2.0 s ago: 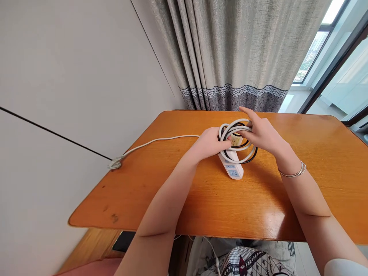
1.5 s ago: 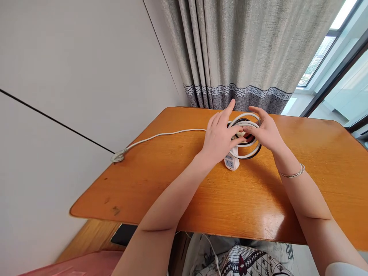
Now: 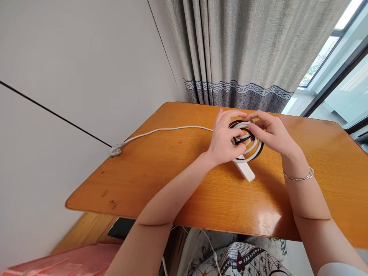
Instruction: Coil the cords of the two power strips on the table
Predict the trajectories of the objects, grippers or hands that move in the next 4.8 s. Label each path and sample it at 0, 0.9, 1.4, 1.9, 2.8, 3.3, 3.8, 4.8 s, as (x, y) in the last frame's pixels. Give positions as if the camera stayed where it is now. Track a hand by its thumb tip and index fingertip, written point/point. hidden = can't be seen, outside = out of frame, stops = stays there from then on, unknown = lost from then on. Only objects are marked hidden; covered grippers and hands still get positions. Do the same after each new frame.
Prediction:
white power strip with blue sockets and white cord: (245, 169) (245, 179) (243, 175) (248, 169) (277, 139) (300, 140) (247, 172) (241, 137)
cream-yellow power strip with black cord: hidden (256, 164) (258, 171) (263, 165) (281, 148) (286, 143) (267, 148) (235, 158)
left hand: (242, 140)/(243, 142) (241, 138)/(238, 142) (241, 127)/(241, 118) (248, 142)/(256, 126) (239, 137)/(238, 140) (205, 121)/(205, 120) (233, 111)/(241, 113) (243, 143)/(236, 133)
right hand: (245, 127)/(244, 125) (253, 126)/(241, 128) (247, 127)/(246, 130) (261, 115)/(245, 111) unknown

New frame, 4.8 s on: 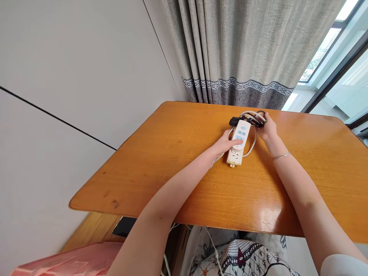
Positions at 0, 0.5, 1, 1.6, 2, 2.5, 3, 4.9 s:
white power strip with blue sockets and white cord: (240, 135) (192, 127) (156, 126) stops
cream-yellow power strip with black cord: (235, 156) (187, 142) (152, 141) stops
left hand: (243, 141)/(236, 131) (192, 130)/(190, 128) (152, 123)/(148, 119) (236, 143)/(236, 136) (235, 146)/(238, 139) (235, 147)/(238, 138) (236, 146)/(237, 138) (175, 117)/(173, 117)
right hand: (264, 111)/(259, 117) (244, 126)/(244, 125) (240, 129)/(240, 130) (244, 125)/(242, 126) (238, 133)/(237, 133) (237, 134)/(235, 135) stops

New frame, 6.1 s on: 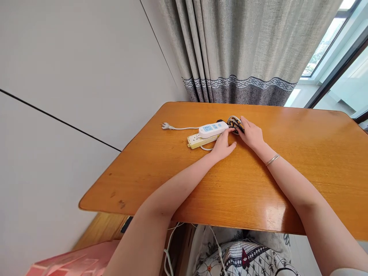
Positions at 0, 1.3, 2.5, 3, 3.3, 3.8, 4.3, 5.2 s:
white power strip with blue sockets and white cord: (213, 130) (216, 125) (228, 126) (229, 134) stops
cream-yellow power strip with black cord: (202, 140) (206, 139) (206, 137) (201, 134) (210, 131) (187, 126) (208, 153) (232, 159)
left hand: (234, 142)/(235, 130) (235, 146)/(240, 131) (239, 147)/(238, 146) (225, 123)/(226, 129) (195, 107)/(198, 116) (156, 95)/(163, 105) (181, 88)/(188, 108) (215, 84)/(215, 108)
right hand: (237, 128)/(238, 117) (245, 115)/(247, 116) (277, 106)/(278, 105) unknown

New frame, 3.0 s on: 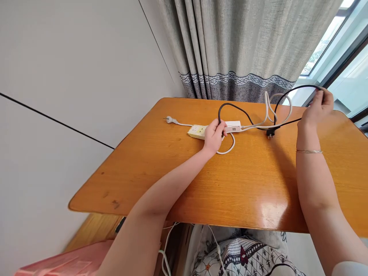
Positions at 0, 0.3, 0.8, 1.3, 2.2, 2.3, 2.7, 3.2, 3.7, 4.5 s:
cream-yellow power strip with black cord: (200, 132) (208, 128) (187, 123) (209, 151) (231, 154) (234, 152) (214, 148) (222, 162) (223, 161) (223, 155)
left hand: (224, 121)/(225, 127) (193, 103)/(196, 113) (151, 89)/(159, 100) (178, 81)/(186, 103) (216, 77)/(216, 103) (212, 72)/(212, 100) (215, 73)/(220, 99) (268, 114)/(252, 130) (246, 95)/(233, 126) (198, 71)/(208, 100)

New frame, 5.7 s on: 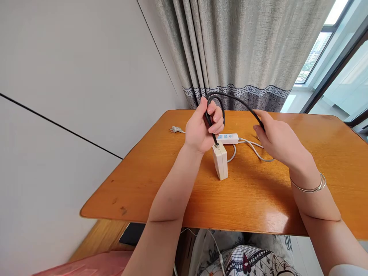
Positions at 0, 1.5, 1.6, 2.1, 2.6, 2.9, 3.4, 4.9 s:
cream-yellow power strip with black cord: (220, 162) (219, 169) (219, 170) (222, 165) (223, 162) (224, 161) (223, 154) (225, 167)
left hand: (201, 85)/(207, 113) (225, 111)/(223, 126) (226, 113)/(223, 126) (225, 103)/(226, 119) (214, 97)/(216, 118) (207, 95)/(213, 116) (189, 93)/(201, 110) (229, 101)/(223, 131)
right hand: (255, 126)/(252, 113) (250, 113)/(248, 114) (246, 117)/(243, 115) (253, 107)/(244, 106) (243, 145)/(240, 116) (242, 152)/(239, 130) (231, 145)/(228, 131) (247, 145)/(242, 135)

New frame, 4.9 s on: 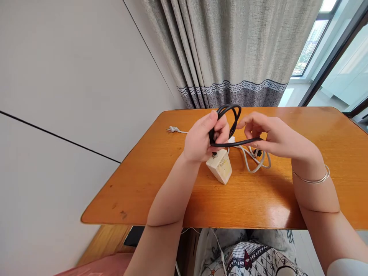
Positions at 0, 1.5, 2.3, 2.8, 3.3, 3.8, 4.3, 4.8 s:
white power strip with blue sockets and white cord: (230, 141) (230, 141) (230, 141) (230, 141) (230, 141) (223, 138) stops
left hand: (219, 98)/(216, 129) (210, 89)/(211, 116) (212, 88)/(212, 117) (212, 89)/(213, 117) (203, 85)/(208, 115) (197, 84)/(208, 114) (198, 84)/(209, 112) (221, 103)/(222, 129)
right hand: (242, 142)/(236, 132) (260, 136)/(252, 141) (248, 125)/(253, 127) (255, 125)/(255, 127) (233, 153)/(241, 147) (246, 136)/(251, 132) (231, 180)/(234, 190) (247, 106)/(244, 108)

